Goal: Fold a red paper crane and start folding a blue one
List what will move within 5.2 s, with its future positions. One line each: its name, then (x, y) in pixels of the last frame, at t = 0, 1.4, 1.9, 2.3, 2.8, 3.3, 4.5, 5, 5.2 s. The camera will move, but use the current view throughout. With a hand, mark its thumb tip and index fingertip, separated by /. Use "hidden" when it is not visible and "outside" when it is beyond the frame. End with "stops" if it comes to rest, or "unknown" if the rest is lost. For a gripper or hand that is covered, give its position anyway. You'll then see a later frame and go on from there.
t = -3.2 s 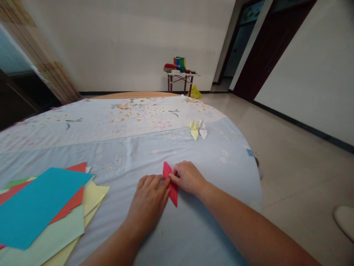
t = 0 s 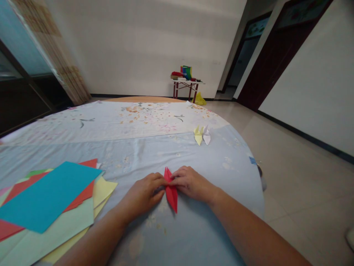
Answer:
red paper crane: (171, 189) (169, 178) (169, 177) (169, 176) (170, 178) (170, 178) (167, 167) (168, 170) (168, 170)
left hand: (164, 191)/(174, 186) (169, 183)/(164, 190) (167, 185)/(164, 181) (169, 185)/(170, 181) (170, 186)/(170, 180) (169, 186)/(170, 177) (159, 170)/(158, 163) (167, 173)/(162, 164) (168, 174)/(164, 164)
right hand: (174, 187)/(166, 186) (172, 183)/(178, 185) (171, 183)/(177, 186) (170, 182)/(176, 182) (170, 182)/(177, 179) (171, 184)/(178, 179) (169, 166)/(172, 169) (173, 167)/(175, 169) (174, 166)/(175, 169)

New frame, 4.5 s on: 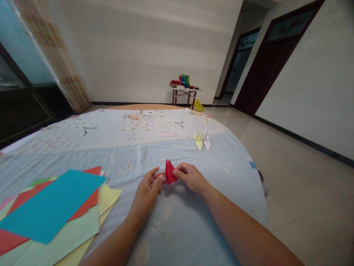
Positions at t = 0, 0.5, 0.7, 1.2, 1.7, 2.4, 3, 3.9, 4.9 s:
left hand: (164, 176)/(161, 169) (171, 179)/(165, 170) (173, 179)/(167, 170) (176, 184)/(168, 171) (174, 184)/(173, 178) (173, 183)/(173, 176) (171, 183)/(170, 173) (174, 184)/(169, 172) (173, 181)/(172, 175)
right hand: (173, 171)/(176, 175) (177, 172)/(178, 175) (178, 172)/(178, 175) (177, 173)/(177, 177) (176, 176)/(174, 179) (172, 191)/(173, 180) (174, 184)/(172, 169) (176, 183)/(174, 182) (174, 183)/(175, 181)

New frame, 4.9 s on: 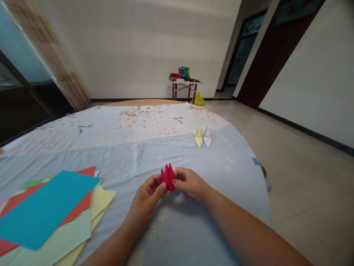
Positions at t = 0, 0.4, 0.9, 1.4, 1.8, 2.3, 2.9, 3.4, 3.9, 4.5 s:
red paper crane: (168, 178) (168, 178) (168, 176) (169, 182) (170, 185) stops
left hand: (168, 183)/(168, 176) (168, 183)/(166, 183) (169, 185)/(169, 182) (168, 184)/(169, 181) (167, 188)/(166, 178) (178, 210)/(176, 193) (175, 210)/(175, 193) (176, 210)/(175, 193) (176, 205)/(177, 196) (168, 193)/(166, 182)
right hand: (170, 184)/(171, 182) (169, 187)/(170, 183) (167, 187)/(171, 182) (169, 180)/(170, 181) (171, 186)/(170, 175) (168, 185)/(175, 177) (166, 180)/(174, 177) (167, 171)/(175, 172) (170, 179)/(175, 180) (173, 186)/(173, 185)

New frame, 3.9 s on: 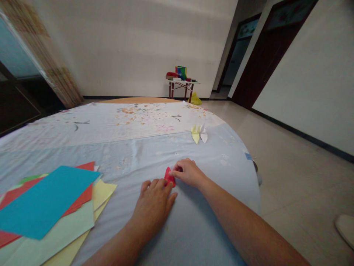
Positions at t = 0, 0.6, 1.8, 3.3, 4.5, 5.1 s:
left hand: (175, 195)/(176, 188) (167, 185)/(166, 176) (170, 193)/(174, 192) (166, 201)/(175, 192) (176, 187)/(173, 188) (170, 179)/(166, 176)
right hand: (169, 173)/(174, 174) (172, 179)/(172, 178) (177, 188)/(172, 188) (181, 187)/(172, 185) (178, 182)/(175, 181) (179, 175)/(171, 165)

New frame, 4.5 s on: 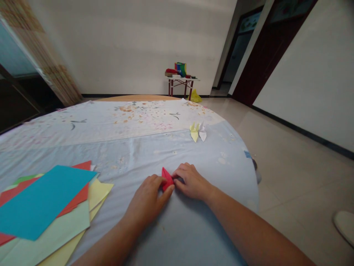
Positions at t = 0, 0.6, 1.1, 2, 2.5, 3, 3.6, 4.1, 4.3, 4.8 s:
left hand: (173, 186)/(170, 187) (167, 178)/(163, 175) (169, 180)/(161, 174) (167, 181)/(162, 174) (165, 184)/(167, 180) (164, 187)/(167, 187) (164, 188)/(168, 189) (161, 195)/(168, 189) (161, 196)/(167, 190) (160, 198)/(167, 187)
right hand: (176, 181)/(172, 180) (176, 174)/(168, 164) (170, 175)/(169, 167) (170, 175)/(168, 170) (168, 184)/(165, 177) (171, 185)/(166, 181) (173, 187)/(166, 185) (175, 190)/(166, 185) (173, 190)/(168, 187) (175, 186)/(169, 185)

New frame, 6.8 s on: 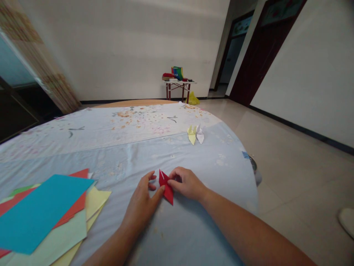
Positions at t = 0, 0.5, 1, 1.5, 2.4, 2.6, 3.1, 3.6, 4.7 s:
red paper crane: (166, 187) (160, 192) (160, 193) (161, 197) (159, 200) (159, 200) (160, 201) (161, 201) (159, 197)
left hand: (162, 185)/(154, 172) (164, 182)/(165, 186) (165, 183)/(166, 186) (167, 184)/(166, 186) (167, 187)/(165, 191) (166, 185)/(166, 187) (167, 184)/(165, 188) (170, 185)/(168, 191) (167, 182)/(166, 188)
right hand: (169, 183)/(170, 182) (167, 171)/(167, 172) (165, 176)/(165, 178) (166, 178)/(164, 179) (165, 179)/(164, 182) (165, 179)/(164, 182) (165, 178)/(165, 182) (165, 182)/(167, 182) (167, 178)/(167, 179)

